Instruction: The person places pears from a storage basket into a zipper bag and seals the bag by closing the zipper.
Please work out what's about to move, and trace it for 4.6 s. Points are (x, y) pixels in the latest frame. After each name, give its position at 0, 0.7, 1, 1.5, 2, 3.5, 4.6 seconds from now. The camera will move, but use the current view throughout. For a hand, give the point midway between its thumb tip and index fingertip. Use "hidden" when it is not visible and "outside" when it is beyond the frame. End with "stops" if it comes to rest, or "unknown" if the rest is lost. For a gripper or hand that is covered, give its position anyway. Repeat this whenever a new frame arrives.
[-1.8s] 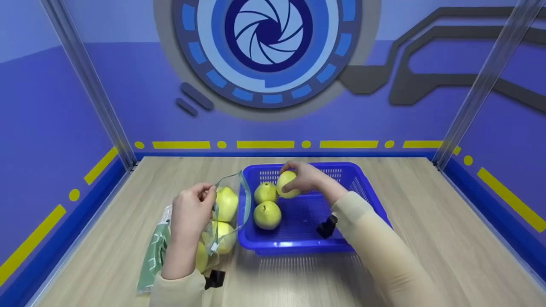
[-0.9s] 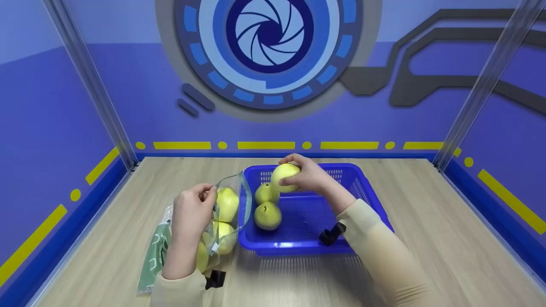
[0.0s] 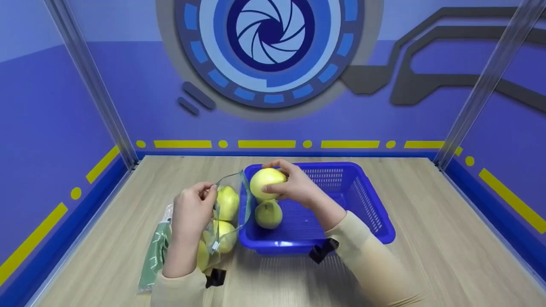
yellow-green pear: (268, 184) (239, 200) (231, 204) (225, 206) stops
right hand: (265, 182) (235, 198) (226, 204) (225, 206) (234, 201) (253, 198) (267, 203)

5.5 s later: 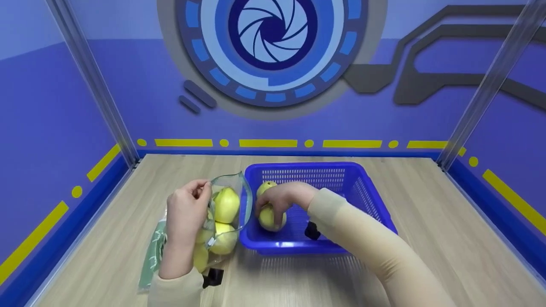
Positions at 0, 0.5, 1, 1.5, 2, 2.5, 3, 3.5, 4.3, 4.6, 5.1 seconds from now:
yellow-green pear: (271, 217) (274, 217) (274, 211) (271, 205) (268, 203) (260, 199) (244, 199) (226, 206) (222, 215) stops
left hand: (214, 187) (214, 187) (214, 188) (215, 187) (215, 188) (215, 187) (215, 188) (213, 186) (199, 181) stops
right hand: (270, 224) (273, 222) (274, 216) (272, 210) (267, 207) (260, 201) (243, 199) (224, 206) (224, 216) (243, 200) (253, 223)

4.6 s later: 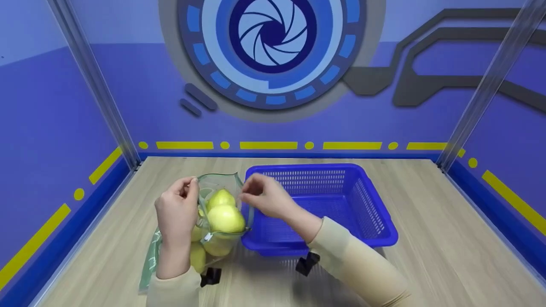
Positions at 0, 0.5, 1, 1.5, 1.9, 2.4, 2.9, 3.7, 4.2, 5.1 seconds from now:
yellow-green pear: (221, 201) (221, 201) (216, 196) (197, 183) (182, 193) hidden hidden hidden hidden hidden
yellow-green pear: (226, 219) (226, 219) (219, 214) (192, 220) (173, 224) hidden hidden hidden hidden hidden
clear zipper bag with green monster print: (203, 233) (203, 232) (201, 219) (183, 199) (167, 202) (199, 195) (201, 222) (207, 226) stops
left hand: (199, 183) (201, 183) (184, 175) (135, 137) (121, 133) (191, 152) (220, 170) (220, 178) stops
right hand: (244, 201) (254, 224) (244, 205) (224, 151) (217, 159) (245, 194) (264, 206) (267, 185) (271, 188) (263, 203)

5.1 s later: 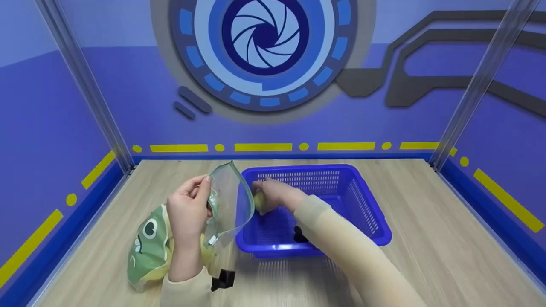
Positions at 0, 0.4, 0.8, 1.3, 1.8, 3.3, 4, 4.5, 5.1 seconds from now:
yellow-green pear: (261, 200) (261, 200) (259, 192) (261, 179) (260, 170) (222, 228) (222, 228) (222, 228) (216, 228)
clear zipper bag with green monster print: (203, 229) (202, 228) (203, 228) (203, 228) (203, 229) (201, 230) (200, 231) (194, 227) (192, 220)
left hand: (215, 181) (214, 181) (214, 181) (214, 180) (214, 181) (212, 180) (215, 182) (216, 208) (192, 244)
right hand: (258, 205) (259, 204) (259, 198) (260, 182) (261, 169) (232, 196) (236, 179) (238, 176) (242, 172)

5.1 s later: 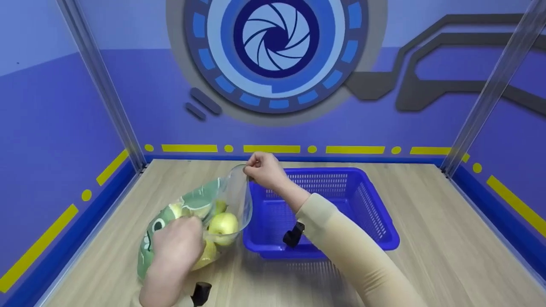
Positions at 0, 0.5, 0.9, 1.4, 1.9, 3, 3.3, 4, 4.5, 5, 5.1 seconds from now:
yellow-green pear: (224, 227) (187, 197) (191, 194) (196, 205) (194, 200) (192, 209) (193, 210) (196, 207) stops
clear zipper bag with green monster print: (200, 218) (182, 200) (191, 197) (190, 199) (186, 193) (187, 201) (188, 201) (190, 198) stops
left hand: (199, 241) (134, 184) (130, 168) (132, 168) (122, 173) (128, 181) stops
right hand: (250, 173) (244, 142) (240, 134) (239, 143) (239, 134) (144, 169) (139, 175) (152, 170) (171, 163) (194, 154) (199, 152)

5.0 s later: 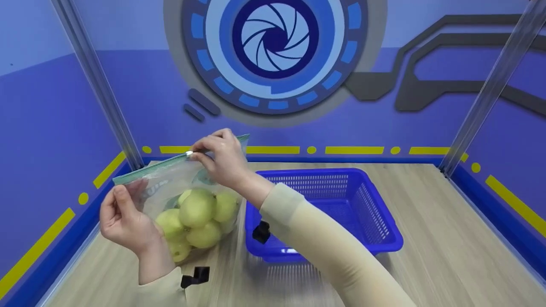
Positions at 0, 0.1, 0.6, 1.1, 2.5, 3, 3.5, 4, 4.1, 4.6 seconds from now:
clear zipper bag with green monster print: (189, 199) (189, 199) (190, 198) (189, 199) (190, 203) (169, 200) (184, 215) (192, 219) (195, 219) hidden
left hand: (128, 187) (128, 187) (127, 188) (127, 188) (131, 187) (191, 183) (198, 179) (163, 208) (166, 209) unknown
right hand: (194, 157) (199, 155) (217, 149) (232, 144) (206, 237) (193, 233) (194, 239) (218, 218) (221, 218) unknown

